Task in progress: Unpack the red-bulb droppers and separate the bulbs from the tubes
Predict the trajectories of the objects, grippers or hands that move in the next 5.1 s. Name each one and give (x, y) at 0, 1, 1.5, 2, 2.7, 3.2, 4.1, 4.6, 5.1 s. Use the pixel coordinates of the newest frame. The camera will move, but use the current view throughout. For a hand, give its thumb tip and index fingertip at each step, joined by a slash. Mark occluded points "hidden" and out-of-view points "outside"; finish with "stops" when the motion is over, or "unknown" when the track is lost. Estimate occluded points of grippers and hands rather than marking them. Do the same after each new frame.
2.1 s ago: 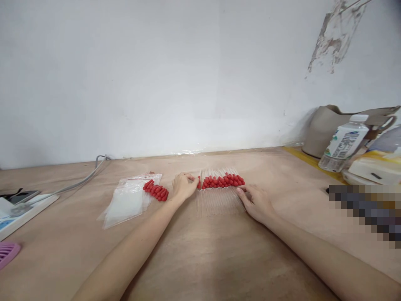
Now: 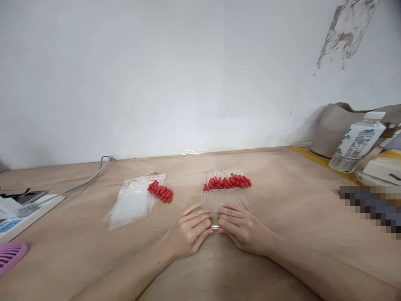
red rubber bulb: (209, 227) (150, 175) (150, 180) hidden hidden hidden hidden hidden hidden
clear dropper tube: (216, 227) (249, 190) (249, 196) (247, 204) hidden hidden hidden hidden hidden
red rubber bulb: (205, 188) (205, 188) (205, 188) (205, 188) (204, 178) (192, 201) (204, 219) (206, 226) (208, 234)
clear dropper tube: hidden hidden hidden (206, 177) (208, 173) (202, 188) (215, 220) (215, 225) (217, 233)
left hand: (210, 230)/(215, 227) (154, 175)/(154, 173) (158, 180)/(153, 181) (193, 184)/(192, 186) (212, 176)/(208, 182) (191, 205)/(190, 206) (207, 226)/(208, 212) (211, 229)/(215, 224) (210, 237)/(214, 232)
right hand: (221, 229)/(218, 229) (257, 197)/(250, 198) (252, 199)/(251, 202) (245, 196)/(244, 198) (246, 195)/(242, 195) (244, 196)/(242, 195) (221, 220)/(218, 221) (219, 228)/(213, 226) (226, 234)/(220, 232)

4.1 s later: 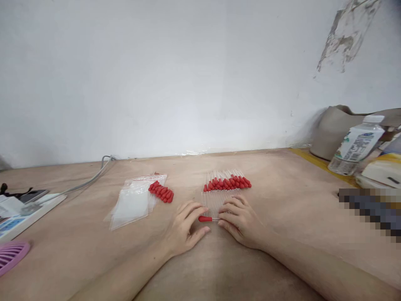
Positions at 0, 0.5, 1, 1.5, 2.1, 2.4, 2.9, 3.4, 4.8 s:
red rubber bulb: (205, 219) (207, 226) (209, 233) (158, 178) (153, 182) (152, 182) (153, 185) hidden hidden
clear dropper tube: (216, 220) (215, 225) (217, 233) (248, 191) (245, 193) (246, 196) (246, 204) hidden hidden
red rubber bulb: hidden hidden hidden hidden hidden hidden (206, 188) (209, 178) (197, 188)
left hand: (207, 226)/(209, 212) (212, 229)/(215, 224) (210, 237)/(215, 232) (160, 178)/(163, 176) (162, 182)/(158, 183) (161, 179)/(158, 184) (201, 183)/(199, 185) (214, 176)/(211, 178) (205, 193)/(202, 191)
right hand: (221, 220)/(218, 221) (219, 228)/(213, 226) (226, 234)/(221, 232) (255, 194)/(250, 194) (251, 198)/(245, 196) (250, 197)/(245, 197) (245, 196)/(242, 196) (243, 195)/(242, 197) (231, 222)/(239, 207)

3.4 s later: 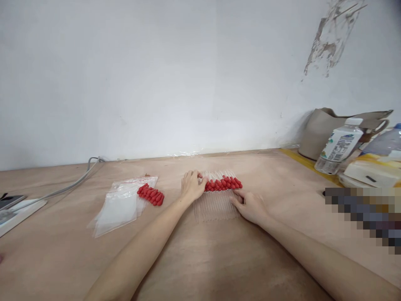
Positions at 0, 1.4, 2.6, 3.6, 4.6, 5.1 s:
red rubber bulb: (200, 180) (187, 191) (192, 217) (200, 227) (200, 230) (188, 219)
clear dropper tube: hidden (191, 181) (209, 203) (206, 225) (208, 230) (231, 192)
left hand: (206, 178)/(202, 180) (195, 195)/(193, 193) (189, 221)/(189, 222) (203, 230)/(209, 222) (201, 233)/(206, 230) (187, 222)/(192, 215)
right hand: (234, 197)/(233, 198) (221, 225)/(229, 209) (224, 214)/(223, 190) (211, 227)/(204, 223) (214, 231)/(209, 229) (239, 198)/(231, 193)

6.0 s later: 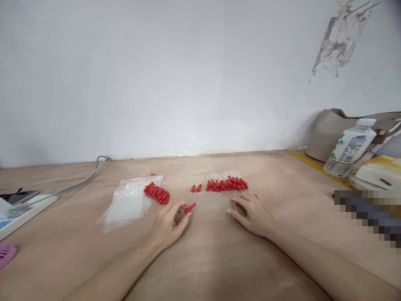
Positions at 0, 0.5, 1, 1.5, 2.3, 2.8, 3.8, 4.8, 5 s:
red rubber bulb: (190, 208) (156, 182) (150, 186) (150, 186) (151, 185) hidden hidden hidden hidden
red rubber bulb: (193, 189) (193, 189) (193, 189) (193, 189) (187, 184) (192, 213) (201, 224) (205, 229) (194, 221)
clear dropper tube: hidden hidden (195, 179) (195, 179) (193, 169) (210, 207) (210, 222) (213, 229) (235, 192)
left hand: (187, 214)/(188, 208) (157, 185)/(153, 182) (150, 183)/(148, 183) (174, 184)/(172, 186) (189, 183)/(186, 187) (195, 215)/(195, 211) (204, 226)/(206, 222) (199, 231)/(206, 227) (190, 224)/(195, 218)
right hand: (231, 210)/(231, 202) (233, 208)/(229, 200) (233, 207)/(229, 201) (233, 206)/(229, 200) (235, 204)/(233, 194) (234, 204)/(231, 191) (216, 223)/(211, 219) (226, 230)/(220, 228) (243, 200)/(239, 198)

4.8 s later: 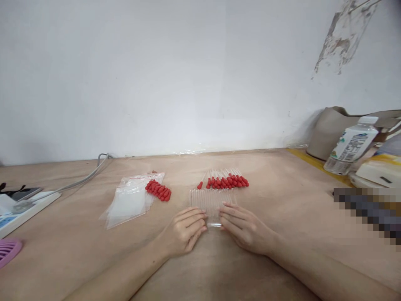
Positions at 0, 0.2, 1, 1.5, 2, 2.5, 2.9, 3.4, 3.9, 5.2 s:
red rubber bulb: (206, 225) (195, 216) (189, 208) (199, 215) (222, 217) (241, 192) stops
clear dropper tube: (214, 225) (236, 189) (236, 197) (236, 201) hidden hidden hidden hidden hidden hidden
red rubber bulb: (200, 186) (200, 186) (200, 186) (200, 186) (200, 186) (200, 186) (199, 185) (196, 183) (202, 217) (207, 229)
clear dropper tube: (204, 176) (204, 176) (204, 176) (204, 176) (204, 176) (204, 176) (203, 176) (201, 174) (217, 215) (212, 229)
left hand: (200, 227)/(207, 223) (191, 220)/(197, 214) (189, 212)/(196, 203) (196, 218)/(202, 212) (213, 225)/(218, 219) (205, 209)/(205, 206) (199, 183)/(196, 186) (197, 181)/(194, 186) (200, 221)/(200, 219) (207, 231)/(212, 227)
right hand: (227, 225)/(220, 224) (244, 197)/(240, 195) (238, 199)/(233, 196) (236, 198)/(232, 195) (224, 220)/(221, 219) (241, 193)/(239, 193) (243, 192)/(241, 198) (243, 189)/(242, 193) (225, 219)/(218, 205) (218, 231)/(214, 229)

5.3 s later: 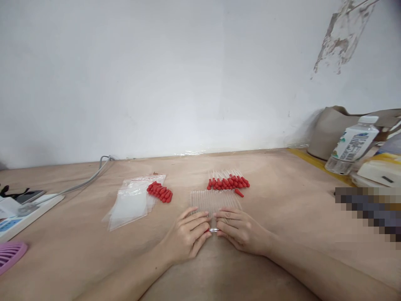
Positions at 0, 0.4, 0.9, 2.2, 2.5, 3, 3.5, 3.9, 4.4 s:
red rubber bulb: (209, 231) (205, 232) (159, 182) (152, 187) (153, 185) hidden hidden hidden hidden
clear dropper tube: (214, 231) (215, 232) (230, 194) (225, 200) hidden hidden hidden hidden hidden
left hand: (208, 233)/(213, 229) (203, 235)/(209, 231) (160, 186)/(163, 178) (161, 183)/(160, 181) (189, 196)/(190, 196) (235, 218)/(236, 199) (228, 219)/(227, 198) (214, 185)/(215, 179) (198, 192)/(202, 188)
right hand: (220, 233)/(216, 230) (226, 233)/(219, 230) (234, 197)/(228, 193) (223, 208)/(221, 201) (225, 204)/(225, 197) (238, 198)/(235, 200) (242, 192)/(241, 196) (242, 192)/(241, 196) (243, 192)/(239, 189)

